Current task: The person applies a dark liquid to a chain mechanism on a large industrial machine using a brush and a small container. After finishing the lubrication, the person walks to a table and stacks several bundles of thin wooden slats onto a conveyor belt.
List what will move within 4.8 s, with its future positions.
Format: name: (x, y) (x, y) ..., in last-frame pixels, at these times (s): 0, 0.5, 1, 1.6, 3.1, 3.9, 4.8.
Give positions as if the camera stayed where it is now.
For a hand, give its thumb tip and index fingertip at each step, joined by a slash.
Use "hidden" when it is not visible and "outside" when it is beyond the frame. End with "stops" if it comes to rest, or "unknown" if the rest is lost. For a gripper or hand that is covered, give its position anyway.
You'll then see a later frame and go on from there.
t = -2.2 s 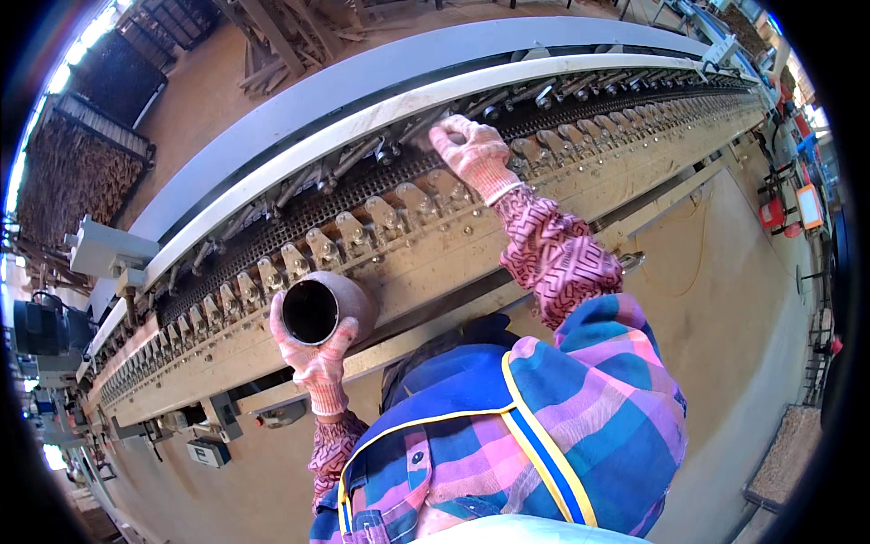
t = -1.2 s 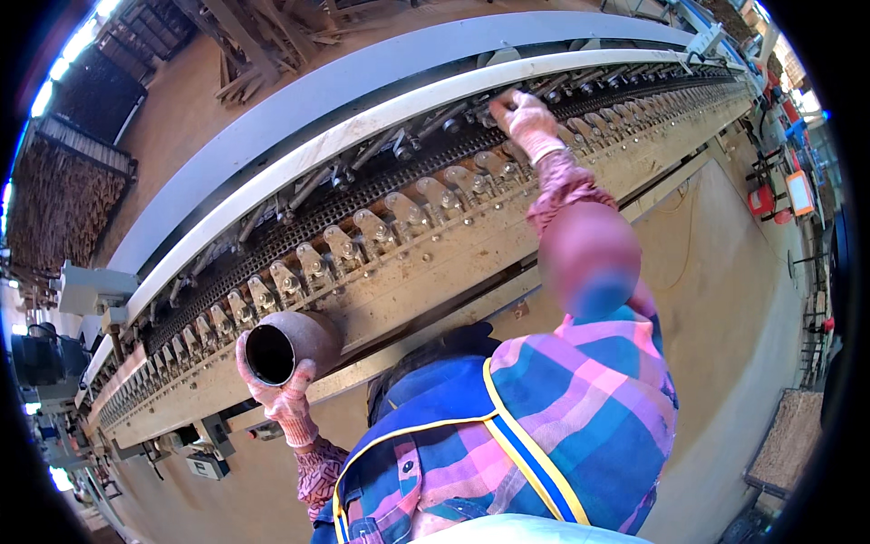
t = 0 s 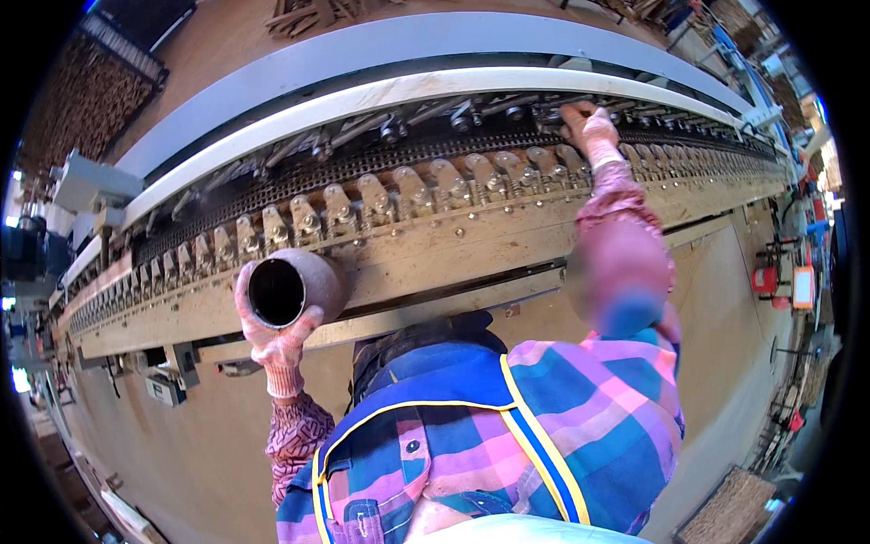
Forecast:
small round oil container: (291, 290) (289, 289) (293, 289) (294, 286) (305, 274) (305, 270) (309, 261)
left hand: (319, 312)/(246, 267) (325, 311)/(254, 265) (328, 311)/(253, 271) (327, 308)/(252, 269) (346, 293)/(265, 255) (344, 288)/(271, 254) (344, 281)/(275, 246)
right hand: (563, 110)/(573, 110) (578, 107)/(579, 114) (572, 88)/(572, 96) (565, 94)/(567, 100) (576, 97)/(580, 100) (580, 92)/(584, 97) (578, 83)/(580, 91)

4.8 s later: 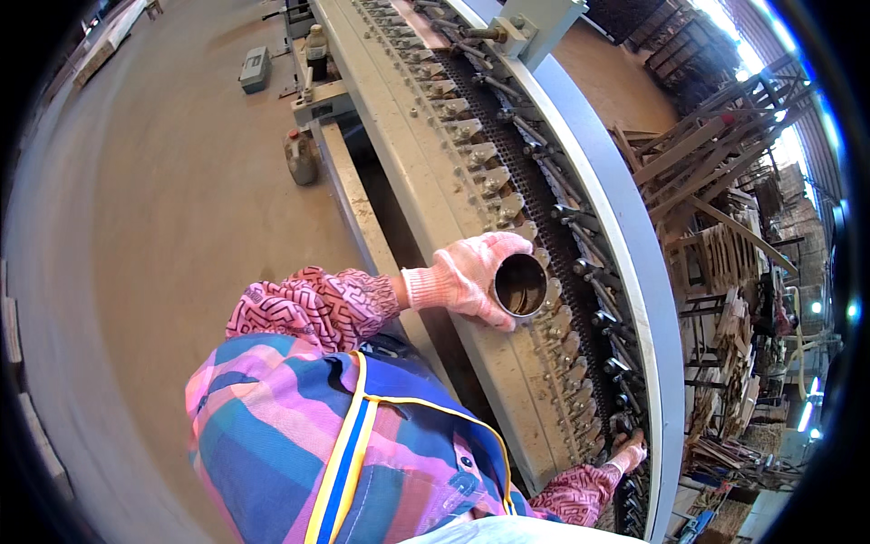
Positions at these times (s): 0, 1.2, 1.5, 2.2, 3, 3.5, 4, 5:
small round oil container: (521, 286) (513, 285) (513, 285) (503, 279) (500, 276) (497, 276) (500, 269) (366, 474)
small brush: (623, 432) (621, 428) (618, 429) (620, 429) (610, 417) (611, 426) (584, 432) (365, 496)
left hand: (508, 321)/(526, 248) (501, 323)/(526, 245) (497, 325)/(523, 243) (491, 315)/(515, 233) (487, 306)/(515, 231) (493, 307)/(511, 228) (494, 294)/(515, 227) (337, 478)/(399, 466)
right hand: (644, 429)/(636, 432) (640, 432)/(635, 436) (628, 429)/(626, 434) (630, 430)/(624, 434) (619, 420)/(614, 423) (615, 429)/(614, 436) (576, 449)/(580, 444) (362, 512)/(373, 506)

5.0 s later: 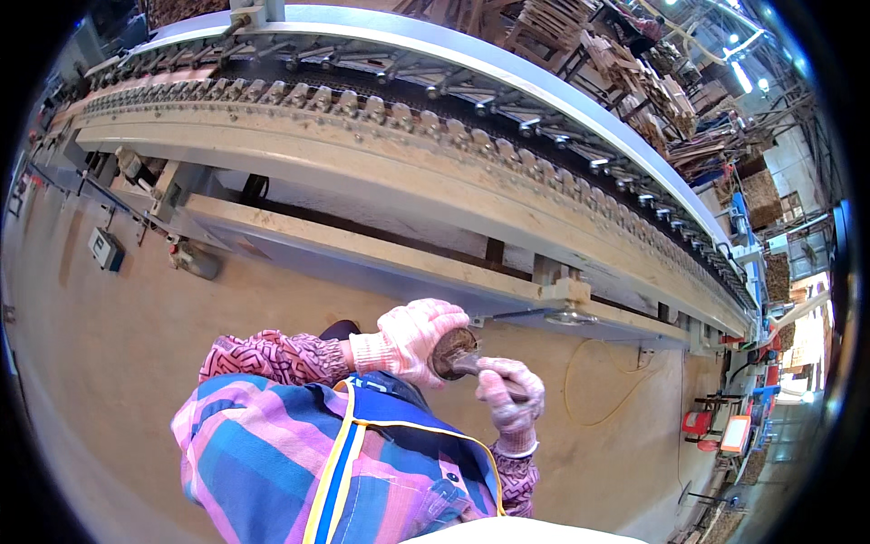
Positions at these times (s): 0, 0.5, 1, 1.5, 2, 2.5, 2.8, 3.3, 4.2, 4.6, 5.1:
small round oil container: (453, 354) (540, 458) (588, 474) (634, 461) (654, 476) (685, 472) (692, 476) (699, 477) (717, 461) (730, 451) (737, 447)
small brush: (469, 364) (544, 464) (585, 482) (628, 468) (655, 482) (683, 477) (690, 481) (697, 479) (715, 464) (729, 454) (736, 450)
left hand: (440, 383)/(463, 320) (523, 472)/(560, 442) (575, 484)/(600, 468) (624, 468)/(645, 455) (647, 485)/(661, 468) (676, 481)/(690, 466) (686, 484)/(696, 470) (695, 485)/(702, 470) (714, 466)/(719, 456) (727, 458)/(733, 446) (735, 451)/(739, 442)
right hand: (481, 377)/(484, 366) (543, 466)/(546, 458) (587, 483)/(588, 478) (626, 468)/(628, 464) (658, 485)/(657, 479) (668, 493)/(665, 491) (670, 500)/(667, 498) (686, 495)/(681, 494) (691, 484)/(687, 485) (716, 464)/(714, 463) (716, 461)/(713, 461)

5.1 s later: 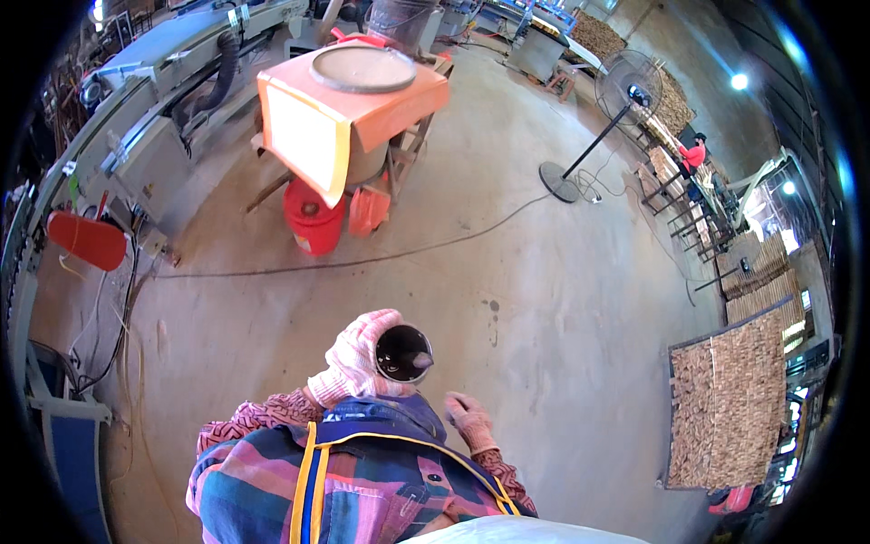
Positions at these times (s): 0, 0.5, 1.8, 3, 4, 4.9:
small round oil container: (402, 355) (514, 181) (479, 27) (308, 50) (461, 11) hidden
small brush: (421, 360) (504, 214) (446, 46) hidden hidden hidden
left hand: (407, 387)/(397, 319) (500, 236)/(480, 187) (457, 52)/(428, 42) (294, 55)/(275, 67) (511, 80)/(512, 70) (535, 82)/(531, 85)
right hand: (447, 398)/(448, 396) (495, 263)/(490, 264) (498, 108)/(495, 110) (469, 93)/(468, 98) (524, 109)/(523, 114) (544, 103)/(545, 109)

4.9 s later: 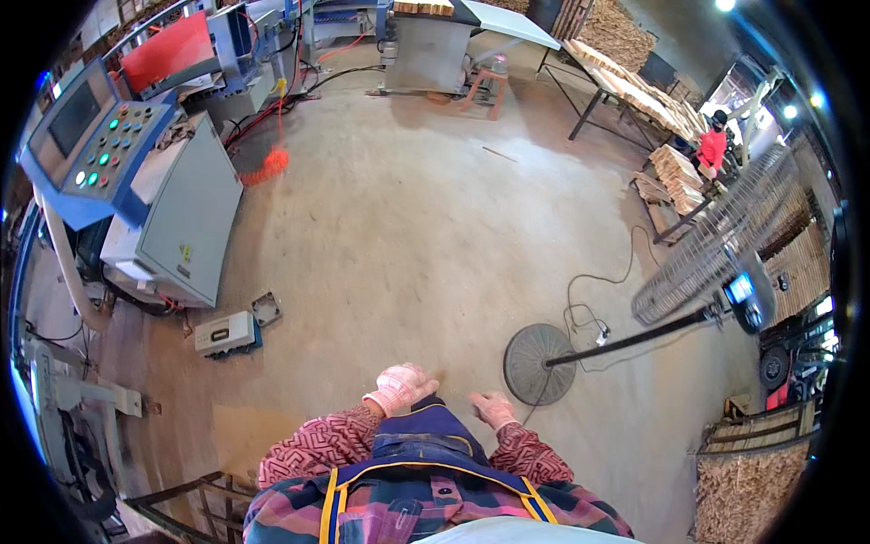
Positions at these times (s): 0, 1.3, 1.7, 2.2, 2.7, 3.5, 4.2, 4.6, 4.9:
bundle of thin wooden slats: (598, 63) (598, 63) (598, 63) (598, 63) (598, 63) (598, 63) (621, 90) stops
left hand: (428, 389)/(421, 386) (485, 127)/(484, 130) (485, 133)/(484, 136) (560, 101)/(557, 104) (560, 100)/(559, 103) (607, 88)/(604, 90) (616, 90)/(608, 89) (604, 81)/(597, 82) (600, 77)/(596, 78)
right hand: (471, 397)/(475, 405) (538, 210)/(538, 214) (577, 143)/(577, 146) (595, 147)/(595, 150) (615, 137)/(614, 140) (634, 124)/(633, 126) (648, 111)/(645, 114) (638, 110)/(637, 115) (637, 101)/(636, 104)

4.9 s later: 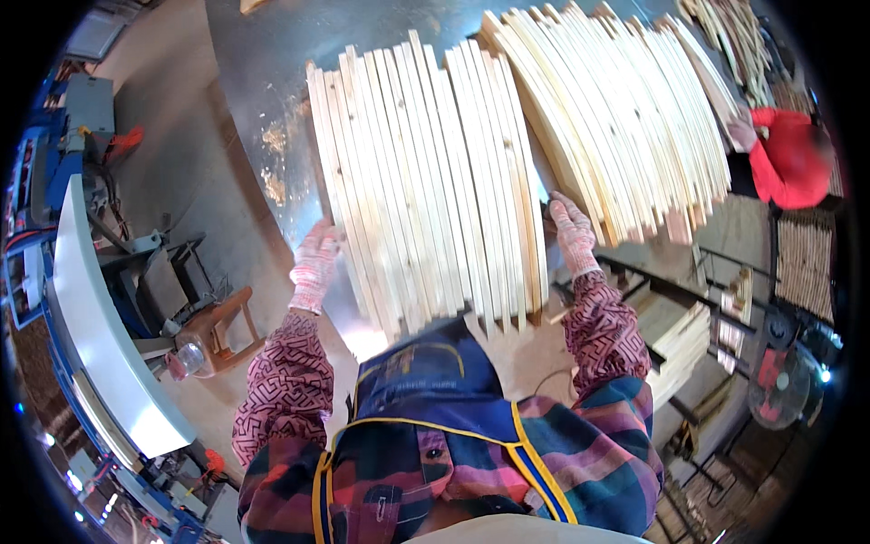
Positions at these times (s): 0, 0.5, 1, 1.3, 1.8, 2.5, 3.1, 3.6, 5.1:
bundle of thin wooden slats: (428, 188) (428, 180) (375, 243) (349, 270) (316, 175) (370, 187) (244, 285) (245, 294) (217, 328)
left hand: (332, 230)/(328, 219) (318, 169)/(335, 163) (293, 261)/(306, 247) (250, 341)/(250, 300) (241, 300)/(230, 270) (254, 257)/(232, 258) (229, 305)/(191, 291) (191, 311)/(163, 294) (336, 381)/(285, 329)
right hand: (552, 204)/(548, 196) (512, 145)/(515, 138) (501, 189)/(500, 175) (470, 166)/(462, 148) (398, 55)/(378, 59) (456, 59)/(413, 69) (263, 174)/(289, 134) (202, 281)/(189, 200) (251, 261)/(231, 187)

